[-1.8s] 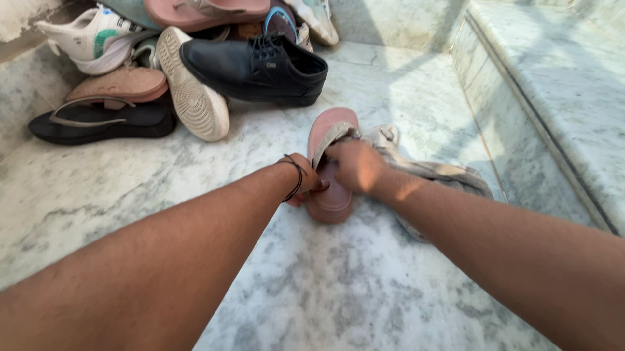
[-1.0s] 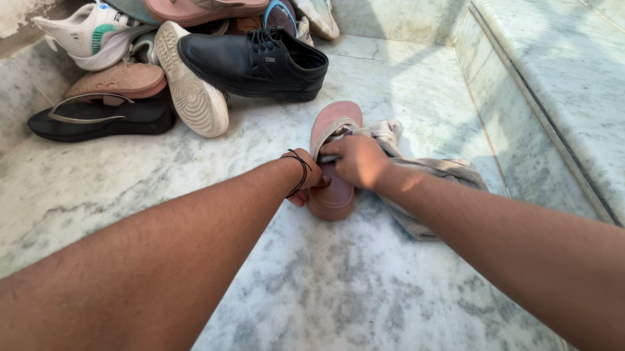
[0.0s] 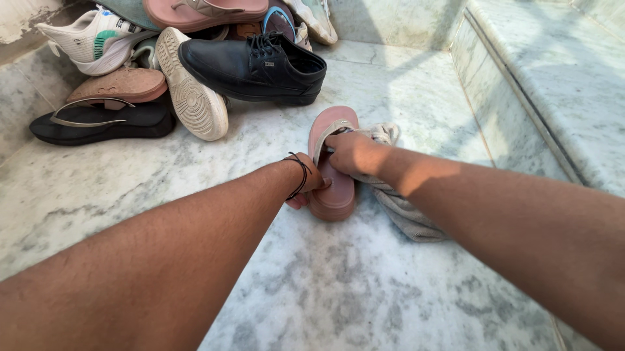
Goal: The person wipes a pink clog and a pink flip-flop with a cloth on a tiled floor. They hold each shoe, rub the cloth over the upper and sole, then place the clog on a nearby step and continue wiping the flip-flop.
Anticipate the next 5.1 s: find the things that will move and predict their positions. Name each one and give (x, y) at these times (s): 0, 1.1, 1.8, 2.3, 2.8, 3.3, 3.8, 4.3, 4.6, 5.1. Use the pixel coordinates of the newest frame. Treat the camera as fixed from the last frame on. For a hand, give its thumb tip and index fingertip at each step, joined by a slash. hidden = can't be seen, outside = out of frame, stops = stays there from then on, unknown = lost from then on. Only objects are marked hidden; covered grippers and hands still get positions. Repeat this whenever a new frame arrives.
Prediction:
pink flip-flop with grey strap: (331, 167) (321, 166) (320, 176) (324, 175) (325, 174) (325, 174) stops
grey cloth with pink and green stripes: (398, 195) (390, 195) (389, 195) (396, 197) (394, 194) (401, 197) (398, 196) (409, 200) (411, 186) (410, 199)
left hand: (334, 180)/(311, 183) (319, 183)/(299, 141) (309, 169)/(300, 163) (310, 181)/(314, 150) (308, 183)/(311, 150) (308, 182)/(310, 148) (307, 182)/(310, 150) (307, 184)/(312, 150) (309, 185)/(313, 151) (303, 181)/(312, 149)
right hand: (336, 159)/(327, 146) (359, 136)/(345, 139) (330, 127)/(330, 134) (346, 155)/(354, 137) (347, 152)/(360, 137) (347, 149)/(353, 152) (348, 158)/(362, 140) (340, 150)/(352, 161) (347, 154)/(361, 145) (341, 150)/(354, 164)

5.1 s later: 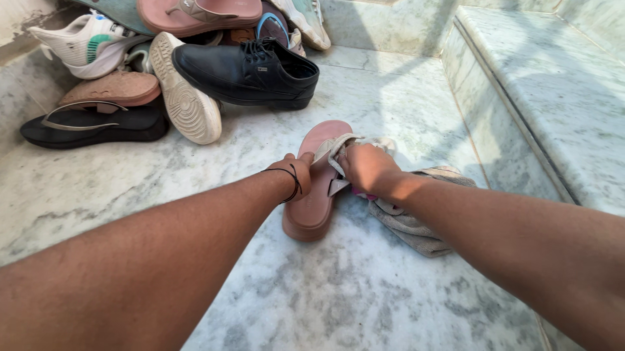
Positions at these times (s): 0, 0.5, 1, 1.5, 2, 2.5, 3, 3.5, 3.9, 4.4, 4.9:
pink flip-flop with grey strap: (318, 181) (303, 188) (297, 192) stops
grey cloth with pink and green stripes: (408, 207) (402, 201) (395, 207) (405, 206) (395, 210) (394, 210) (399, 207) (389, 208) stops
left hand: (301, 188)/(310, 155) (284, 175)/(300, 168) (306, 186)/(301, 166) (306, 191)/(303, 170) (310, 191)/(306, 166) stops
right hand: (339, 157)/(352, 170) (390, 127)/(388, 147) (336, 158)/(331, 151) (335, 161)/(330, 155) (341, 152)/(343, 142) (334, 156)/(333, 146) (328, 160)/(322, 151) (348, 145)/(351, 134) (323, 160)/(318, 151) (337, 154)/(333, 142) (346, 142)/(348, 132)

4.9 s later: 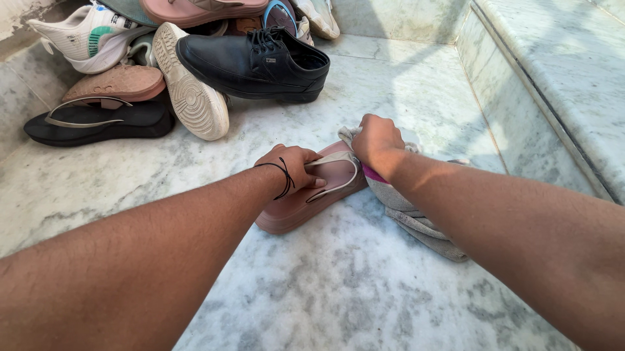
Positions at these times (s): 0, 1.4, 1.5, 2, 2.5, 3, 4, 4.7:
left hand: (326, 187)/(320, 161) (326, 187)/(320, 164) (326, 186)/(320, 162) (328, 187)/(321, 163) (328, 187)/(319, 162) (324, 188)/(318, 164) (345, 180)/(335, 165) (305, 155)/(289, 157)
right hand: (360, 137)/(361, 126) (347, 146)/(344, 140) (351, 143)/(354, 134) (336, 154)/(331, 150) (348, 141)/(353, 136) (364, 136)/(369, 142) (349, 165)/(351, 172) (332, 125)/(330, 136)

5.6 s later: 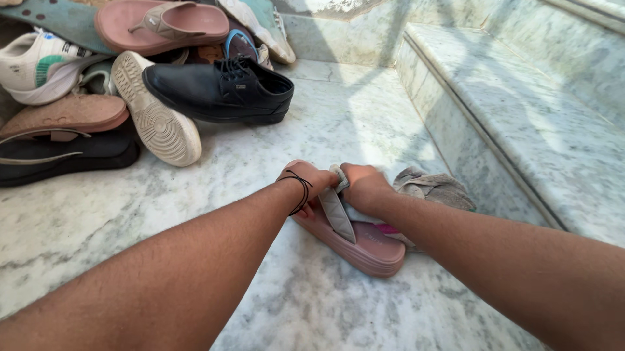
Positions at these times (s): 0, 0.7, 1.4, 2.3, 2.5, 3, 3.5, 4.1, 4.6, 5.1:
pink flip-flop with grey strap: (342, 223) (344, 220) (326, 216) (322, 209) (320, 213) (320, 205) (302, 197) (299, 200) (302, 201) (309, 199)
grey cloth with pink and green stripes: (420, 197) (425, 198) (401, 204) (401, 204) (406, 188) (413, 203) (401, 187) (398, 190) (399, 191) (409, 190)
left hand: (335, 183)/(322, 196) (332, 163)/(321, 186) (325, 173)/(311, 189) (309, 171)/(302, 186) (309, 184)/(309, 191) (307, 170)/(295, 183) (287, 172)/(256, 150) (283, 174)/(279, 180) (274, 186)/(273, 180) (280, 175)/(274, 180)
right hand: (346, 192)/(343, 178) (345, 181)/(352, 179) (330, 176)/(336, 173) (333, 141)/(329, 149) (312, 174)/(314, 162) (348, 169)/(350, 166) (306, 152)/(314, 177) (296, 167)/(310, 178) (301, 176)/(308, 176) (316, 181)/(329, 181)

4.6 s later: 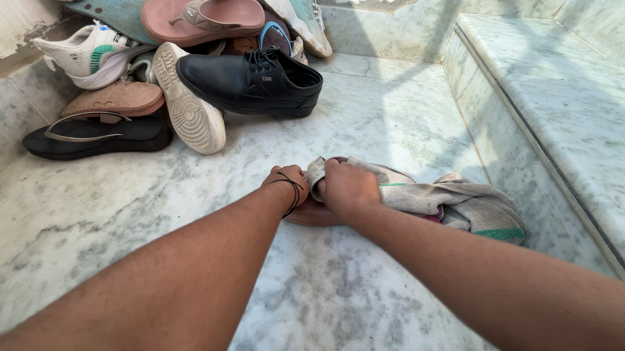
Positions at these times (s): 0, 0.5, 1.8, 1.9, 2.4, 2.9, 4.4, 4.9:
pink flip-flop with grey strap: (328, 203) (336, 201) (338, 200) (338, 198) (338, 199) (337, 200) (343, 201) (344, 201)
grey cloth with pink and green stripes: (435, 202) (447, 203) (452, 207) (449, 203) (446, 204) (423, 219) stops
left hand: (300, 186)/(301, 180) (308, 175)/(302, 179) (334, 174)/(297, 180) (331, 175)/(302, 182) (332, 165)/(309, 183) (331, 178)/(306, 182) (319, 176)/(305, 175) (319, 175)/(305, 175)
right hand: (328, 178)/(336, 178) (343, 185)/(358, 185) (352, 176)/(359, 160) (345, 182)/(351, 174) (350, 181)/(350, 172) (340, 187)/(328, 174) (343, 194)/(322, 185) (346, 190)/(325, 188)

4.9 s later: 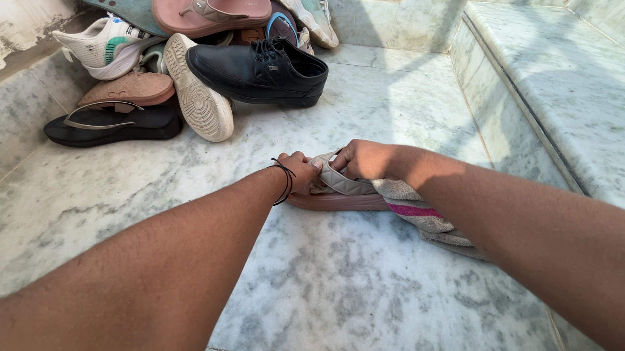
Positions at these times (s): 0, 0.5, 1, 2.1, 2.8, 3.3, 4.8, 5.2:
grey cloth with pink and green stripes: (422, 211) (426, 209) (425, 210) (453, 192) (435, 210) (443, 210) (408, 206) (412, 217)
right hand: (347, 178)/(327, 177) (354, 180)/(336, 181) (353, 179)/(337, 181) (359, 164)/(351, 155) (368, 180)/(346, 184) (382, 180)/(358, 181) (323, 157)/(321, 159) (335, 149)/(341, 169)

